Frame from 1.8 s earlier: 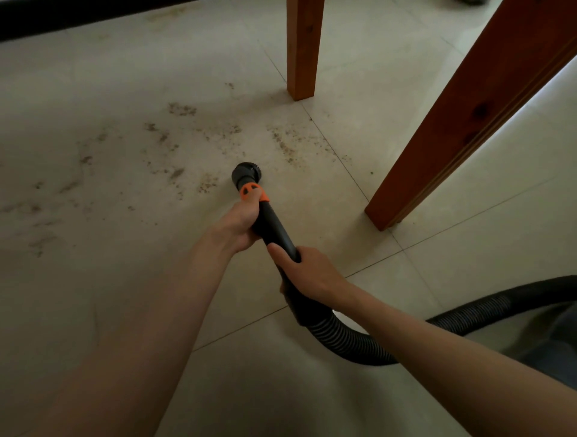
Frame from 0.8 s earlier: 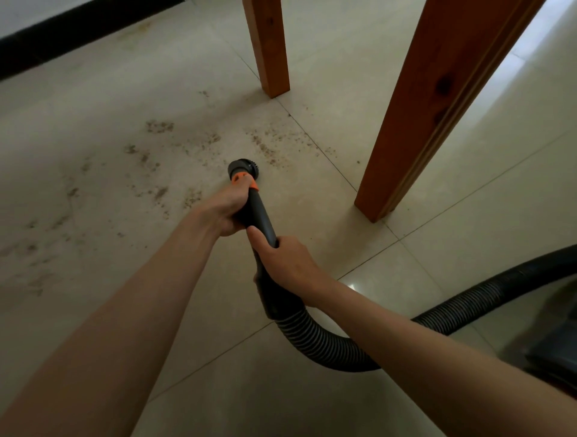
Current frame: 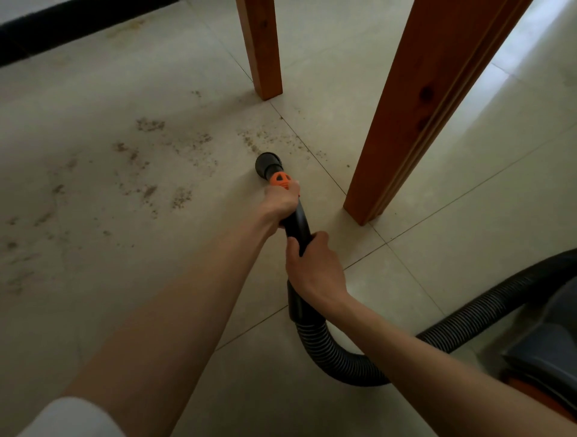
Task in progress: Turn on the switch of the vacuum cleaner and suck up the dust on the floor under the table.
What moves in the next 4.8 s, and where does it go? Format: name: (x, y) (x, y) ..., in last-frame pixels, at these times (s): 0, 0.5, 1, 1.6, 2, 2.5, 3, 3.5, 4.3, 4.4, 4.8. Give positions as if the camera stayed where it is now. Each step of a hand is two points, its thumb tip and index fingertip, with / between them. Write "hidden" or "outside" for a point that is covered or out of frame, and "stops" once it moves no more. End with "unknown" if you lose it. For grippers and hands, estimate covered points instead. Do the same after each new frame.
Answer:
black vacuum hose with orange-trimmed handle and brush nozzle: (300, 236) (347, 243) (359, 237) (295, 222) (272, 224) (266, 224) (267, 224) (276, 219) (317, 228) (315, 229) (303, 228)
left hand: (296, 179)/(294, 198) (345, 202)/(349, 210) (356, 192)/(350, 202) (283, 174)/(286, 187) (251, 171)/(269, 186) (262, 167)/(266, 185) (256, 165)/(269, 191) (261, 155)/(279, 187) (326, 161)/(328, 204) (324, 165)/(325, 208) (311, 168)/(309, 209)
right hand: (290, 233)/(302, 238) (350, 227)/(337, 240) (342, 219)/(345, 231) (277, 211)/(287, 229) (262, 213)/(255, 240) (251, 229)/(258, 254) (252, 226)/(259, 253) (263, 218)/(267, 243) (307, 226)/(297, 252) (304, 228)/(295, 256) (295, 225)/(292, 253)

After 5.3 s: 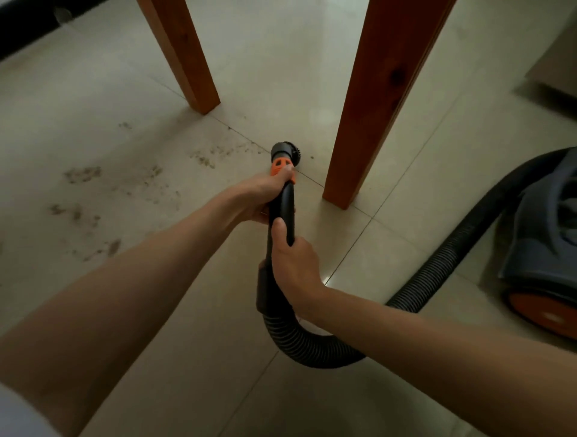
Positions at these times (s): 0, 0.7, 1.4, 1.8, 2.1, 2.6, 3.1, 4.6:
black vacuum hose with orange-trimmed handle and brush nozzle: (281, 221) (285, 232) (310, 294) (366, 320) (395, 315) (412, 291) (433, 301) (392, 327)
left hand: (294, 168)/(289, 196) (310, 178)/(298, 204) (319, 240)/(319, 266) (358, 256)/(361, 278) (384, 248)/(388, 274) (416, 209)/(413, 237) (446, 229)/(443, 254) (373, 254)/(380, 273)
right hand: (276, 217)/(266, 247) (283, 228)/(266, 251) (301, 287)/(289, 315) (362, 321)/(355, 354) (395, 316)/(384, 353) (426, 266)/(399, 305) (445, 281)/(416, 317) (388, 308)/(380, 351)

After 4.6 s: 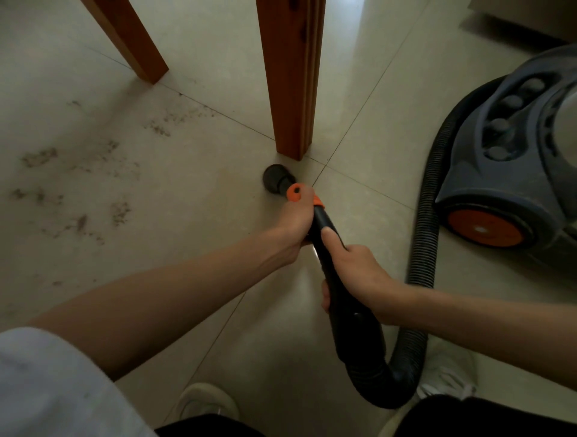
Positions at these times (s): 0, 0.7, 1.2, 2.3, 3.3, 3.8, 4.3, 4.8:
black vacuum hose with orange-trimmed handle and brush nozzle: (327, 248) (317, 289) (369, 277) (232, 210) (267, 170) (258, 143) (261, 138) (238, 111)
left hand: (309, 188)/(317, 204) (298, 225)/(309, 242) (375, 214)/(378, 236) (216, 148)/(227, 167) (258, 109)/(265, 125) (251, 82)/(252, 95) (253, 86)/(262, 101) (228, 66)/(235, 74)
right hand: (318, 229)/(318, 269) (306, 269)/(310, 308) (369, 256)/(351, 291) (216, 210)/(226, 236) (260, 151)/(254, 171) (247, 120)/(235, 142) (248, 110)/(238, 125) (223, 82)/(213, 103)

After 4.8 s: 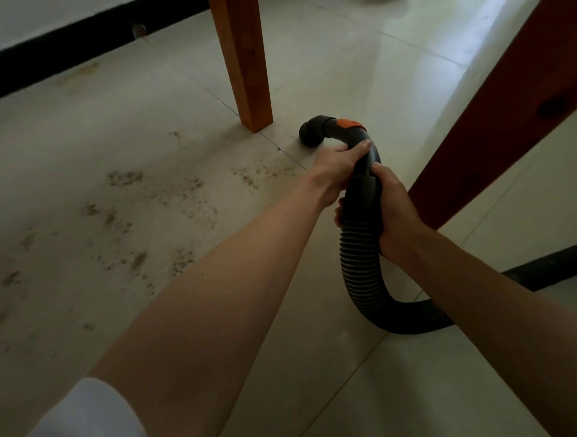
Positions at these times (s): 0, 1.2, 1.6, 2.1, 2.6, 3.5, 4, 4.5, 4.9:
black vacuum hose with orange-trimmed handle and brush nozzle: (362, 194) (385, 228) (382, 237) (357, 220) (335, 210) (384, 247) (352, 222) (320, 196) (306, 191)
left hand: (368, 143)/(366, 151) (377, 170)/(372, 186) (373, 176)/(369, 190) (353, 160)/(354, 174) (329, 152)/(328, 161) (372, 189)/(369, 199) (338, 170)/(337, 178) (309, 147)/(310, 159) (295, 145)/(297, 151)
right hand: (363, 163)/(339, 180) (384, 208)/(360, 230) (383, 218)/(361, 240) (355, 198)/(331, 223) (332, 185)/(315, 207) (383, 228)/(356, 251) (349, 201)/(326, 227) (315, 175)/(297, 197) (302, 170)/(285, 193)

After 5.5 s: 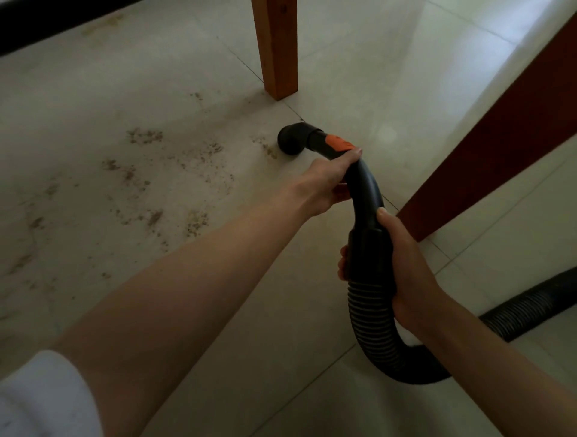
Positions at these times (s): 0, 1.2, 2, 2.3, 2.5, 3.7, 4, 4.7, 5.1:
black vacuum hose with orange-trimmed handle and brush nozzle: (369, 230) (329, 191) (360, 249) (343, 234) (334, 220) (333, 259) (332, 265) (290, 218) (285, 214)
left hand: (362, 154)/(360, 168) (316, 121)/(316, 139) (346, 169)/(347, 184) (329, 156)/(329, 173) (320, 145)/(320, 164) (309, 176)/(313, 193) (301, 181)/(303, 197) (266, 145)/(271, 164) (260, 144)/(267, 160)
right hand: (370, 209)/(341, 232) (327, 168)/(307, 194) (359, 231)/(331, 258) (341, 215)/(318, 243) (331, 201)/(310, 228) (329, 242)/(310, 274) (323, 250)/(307, 283) (282, 198)/(268, 231) (276, 194)/(266, 222)

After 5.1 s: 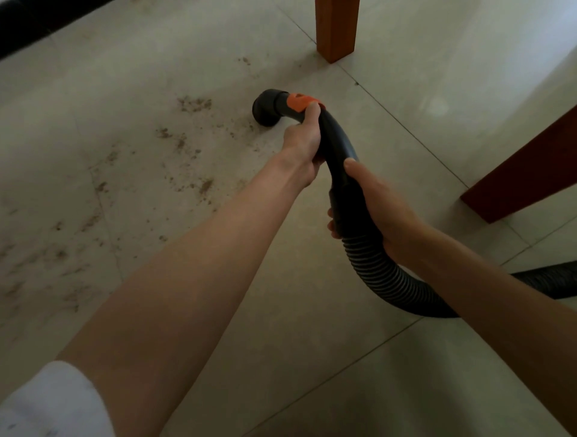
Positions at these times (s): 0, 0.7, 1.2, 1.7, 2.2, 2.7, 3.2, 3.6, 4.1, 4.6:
black vacuum hose with orange-trimmed handle and brush nozzle: (344, 185) (372, 258) (359, 251) (334, 201) (340, 236) (347, 272) (369, 260) (348, 249) (372, 259) (341, 274)
left hand: (320, 107)/(324, 126) (341, 162)/(345, 181) (326, 160)/(328, 178) (302, 118)/(309, 141) (309, 152)/(317, 165) (318, 199)/(319, 218) (327, 179)/(328, 196) (294, 181)/(300, 191) (318, 181)/(324, 193) (281, 200)/(291, 211)
right hand: (340, 160)/(326, 191) (370, 243)/(353, 270) (355, 234)/(339, 262) (326, 178)/(318, 210) (330, 215)/(324, 251) (334, 260)/(341, 288) (351, 239)/(354, 276) (313, 232)/(329, 266) (340, 239)/(350, 272) (300, 253)/(317, 289)

